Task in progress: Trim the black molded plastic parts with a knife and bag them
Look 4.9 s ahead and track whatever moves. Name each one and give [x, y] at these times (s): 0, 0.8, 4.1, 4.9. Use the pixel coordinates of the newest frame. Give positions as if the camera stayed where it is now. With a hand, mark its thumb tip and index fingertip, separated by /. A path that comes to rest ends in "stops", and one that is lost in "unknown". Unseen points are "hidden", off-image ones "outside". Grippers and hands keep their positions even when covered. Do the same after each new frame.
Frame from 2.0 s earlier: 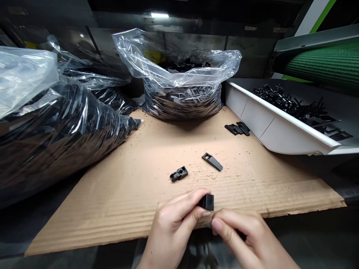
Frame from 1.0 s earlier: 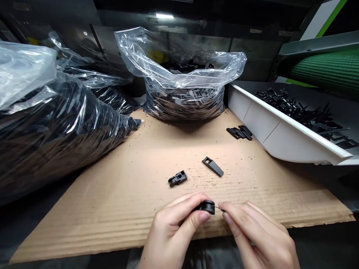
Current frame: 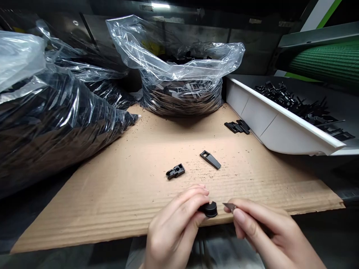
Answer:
small trimming knife: [231, 207] [226, 214] [213, 207] [219, 204]
chunky black plastic clip: [209, 209] [215, 218] hidden hidden
chunky black plastic clip: [175, 172] [175, 172] [200, 200] [201, 198]
left hand: [197, 213]/[211, 202] [203, 221]/[221, 213] [203, 206]/[210, 199] [202, 206]/[209, 197]
right hand: [233, 217]/[235, 237] [225, 216]/[232, 241] [220, 214]/[208, 214] unknown

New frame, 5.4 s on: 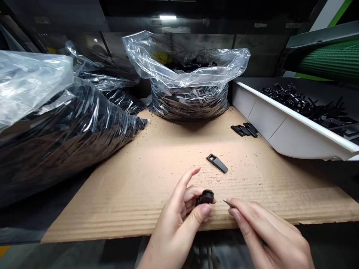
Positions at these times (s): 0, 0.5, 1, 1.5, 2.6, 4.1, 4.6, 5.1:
small trimming knife: [230, 205] [221, 202] [221, 219] [223, 205] [224, 208] hidden [225, 166] [219, 181]
chunky black plastic clip: [206, 197] [205, 200] [208, 209] [210, 208] [212, 212] hidden hidden hidden
flat black lever with square hole: [217, 163] [217, 163] [217, 163] [217, 163] [217, 163] [217, 163] [213, 164] [195, 193]
left hand: [208, 201]/[204, 179] [208, 205]/[217, 203] [208, 211]/[221, 209] [199, 209]/[216, 201] [219, 215]/[230, 213] unknown
right hand: [236, 218]/[226, 206] [228, 214]/[218, 202] [221, 228]/[222, 255] [227, 213]/[232, 239] [223, 207]/[226, 228] unknown

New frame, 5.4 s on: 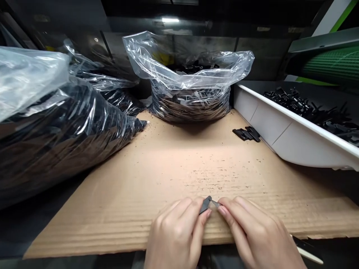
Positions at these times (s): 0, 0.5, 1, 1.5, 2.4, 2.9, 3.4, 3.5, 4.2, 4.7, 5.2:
small trimming knife: [217, 204] [215, 205] [229, 196] [241, 216] [224, 215] [223, 214] [234, 206] [224, 222] [231, 203] [218, 233] [219, 220]
flat black lever with square hole: [205, 205] [203, 200] [197, 205] [201, 216] [212, 206] [211, 207] [217, 219] [216, 218] [216, 221] [199, 234] [190, 241]
left hand: [204, 211]/[209, 209] [203, 214]/[208, 209] [203, 214]/[210, 208] [205, 203]/[208, 205] [213, 209]/[220, 218] [213, 210]/[220, 221] [217, 221]/[225, 235] [216, 220]/[222, 234] [216, 218]/[224, 231] [201, 208]/[204, 240] [201, 211]/[203, 249]
right hand: [226, 211]/[218, 212] [223, 209]/[218, 214] [229, 206]/[220, 194] [217, 217]/[211, 229] [231, 227]/[218, 213] [231, 224]/[220, 213] [238, 218]/[228, 210] [236, 234]/[225, 222] [239, 213]/[229, 213] [227, 241]/[215, 238] [226, 230]/[217, 235]

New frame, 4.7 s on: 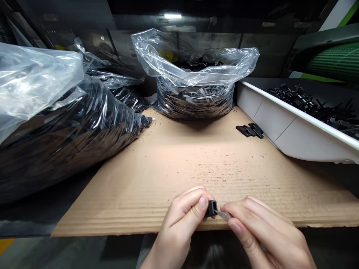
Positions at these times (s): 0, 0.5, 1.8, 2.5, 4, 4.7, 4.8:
small trimming knife: [224, 216] [225, 206] [236, 144] [232, 205] [233, 200] [224, 230] [217, 230]
flat black lever with square hole: [242, 132] [242, 132] [245, 130] [211, 194] [209, 202] [209, 196] [207, 197]
left hand: [208, 194]/[211, 222] [208, 197]/[211, 229] [191, 203]/[199, 199] [206, 199]/[213, 188] [200, 195]/[203, 218] [209, 190]/[204, 173] [214, 187]/[214, 179]
right hand: [232, 223]/[221, 220] [231, 214]/[222, 218] [233, 152]/[234, 150] [227, 201]/[211, 189] [241, 207]/[228, 207] [228, 217]/[211, 212] [222, 225]/[210, 211]

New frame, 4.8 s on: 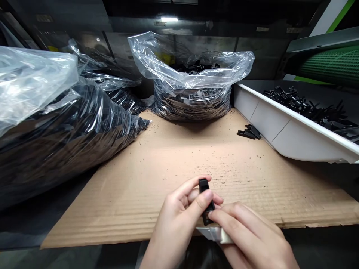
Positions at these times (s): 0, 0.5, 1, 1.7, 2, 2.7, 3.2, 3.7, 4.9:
small trimming knife: [218, 235] [233, 206] [242, 207] hidden hidden [258, 232] [245, 212] [235, 200] [235, 212]
flat black lever with square hole: [206, 200] [207, 195] [211, 201] [214, 208] [215, 214] [216, 209] [210, 199] [214, 198] [210, 208]
left hand: [213, 191]/[212, 182] [211, 193]/[207, 190] [210, 191]/[207, 194] [210, 195]/[211, 201] [212, 199]/[212, 203] [217, 202]/[215, 200] [211, 192]/[221, 204] [211, 198]/[223, 191] [218, 212]/[219, 207]
right hand: [222, 229]/[210, 215] [243, 225]/[229, 202] [245, 211]/[234, 215] [222, 211]/[227, 232] [223, 216]/[228, 242] [236, 209]/[232, 207] [249, 227]/[235, 209] [242, 218]/[226, 199] [245, 226]/[231, 215]

